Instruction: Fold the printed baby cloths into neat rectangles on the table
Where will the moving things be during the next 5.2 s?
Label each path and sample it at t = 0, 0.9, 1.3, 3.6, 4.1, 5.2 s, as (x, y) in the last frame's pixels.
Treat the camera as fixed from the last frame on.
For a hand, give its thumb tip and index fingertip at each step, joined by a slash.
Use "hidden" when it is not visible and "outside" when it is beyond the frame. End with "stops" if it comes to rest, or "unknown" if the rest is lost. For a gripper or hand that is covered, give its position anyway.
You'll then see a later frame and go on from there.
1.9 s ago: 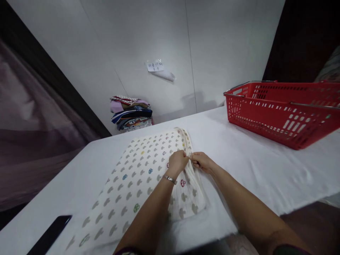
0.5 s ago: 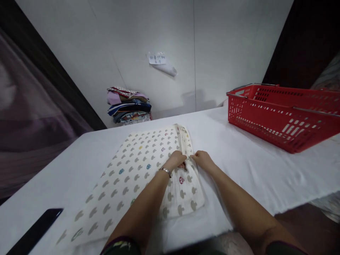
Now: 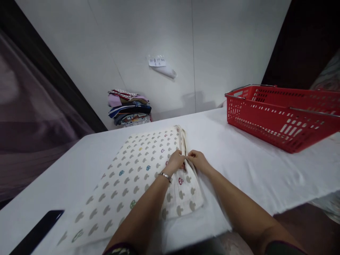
cream mushroom-print baby cloth: (143, 175) (143, 175) (143, 175) (145, 176) (144, 177) (160, 174)
left hand: (184, 158)/(183, 154) (187, 152)/(186, 158) (189, 154)/(186, 158) (191, 159)/(190, 158) (192, 165)/(192, 160) (119, 164)/(117, 161)
right hand: (188, 158)/(189, 159) (188, 159)/(188, 157) (188, 157)/(189, 154) (189, 154)/(190, 151) (187, 159)/(187, 151) (192, 160)/(192, 152)

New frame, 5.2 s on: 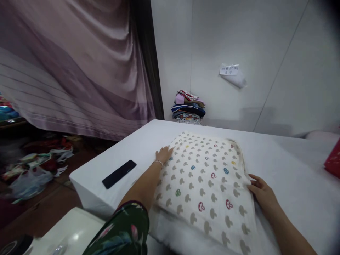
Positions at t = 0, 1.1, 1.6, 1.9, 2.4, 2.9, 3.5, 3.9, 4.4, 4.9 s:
cream mushroom-print baby cloth: (203, 177) (202, 167) (200, 164) (199, 163) (193, 166) (192, 171) (192, 172) (192, 172) (193, 169) (195, 167)
left hand: (173, 148)/(171, 145) (175, 134)/(173, 134) (176, 131)/(174, 133) (184, 135)/(182, 133) (178, 189)/(180, 180) (211, 240)/(217, 227) (224, 234)/(232, 233) (226, 238)/(240, 240) (239, 187)/(240, 189) (237, 172)/(243, 175)
right hand: (248, 185)/(247, 176) (245, 185)/(248, 180) (243, 178)/(246, 175) (244, 179)/(246, 173) (245, 181)/(250, 171) (248, 198)/(254, 190) (260, 238)/(259, 215) (261, 241)/(260, 216) (256, 242)/(257, 215) (258, 245)/(255, 217)

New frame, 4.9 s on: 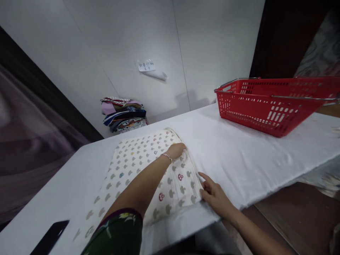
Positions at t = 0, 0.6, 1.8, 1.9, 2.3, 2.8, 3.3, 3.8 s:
left hand: (181, 150)/(186, 150) (181, 149)/(183, 149) (184, 149)/(190, 150) (184, 151)/(190, 152) (184, 154)/(187, 156) (190, 154)/(187, 154) (187, 158)/(185, 161) (188, 156)/(187, 158)
right hand: (202, 191)/(197, 174) (202, 190)/(197, 176) (202, 189)/(197, 175) (202, 189)/(197, 175) (202, 189)/(197, 175) (198, 165)/(196, 163) (190, 159)/(191, 159) (191, 158)/(191, 160)

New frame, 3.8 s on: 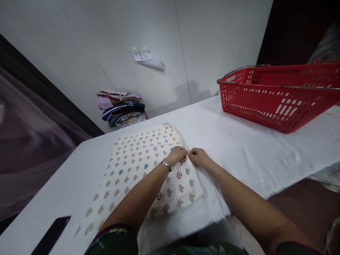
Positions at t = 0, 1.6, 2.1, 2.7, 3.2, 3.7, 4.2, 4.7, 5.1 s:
cream mushroom-print baby cloth: (145, 169) (144, 170) (144, 172) (144, 170) (143, 172) (143, 172) (140, 173) stops
right hand: (190, 156)/(190, 158) (189, 154)/(190, 155) (188, 155)/(189, 156) (186, 156)/(190, 157) (193, 190)/(200, 192) (203, 194)/(201, 182) (201, 187)/(200, 180) (186, 185)/(186, 169) (177, 145)/(176, 144)

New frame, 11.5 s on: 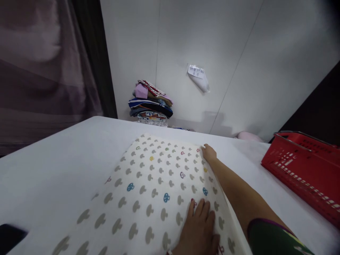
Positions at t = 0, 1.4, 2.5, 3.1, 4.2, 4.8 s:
left hand: (222, 240)/(216, 213) (218, 236)/(216, 214) (216, 169)/(208, 166) (212, 169)/(207, 167) (215, 167)/(210, 166) unknown
right hand: (203, 148)/(203, 146) (226, 191)/(223, 183) (223, 183)/(219, 176) (223, 184)/(219, 177) (225, 183)/(222, 175) (226, 183)/(222, 175)

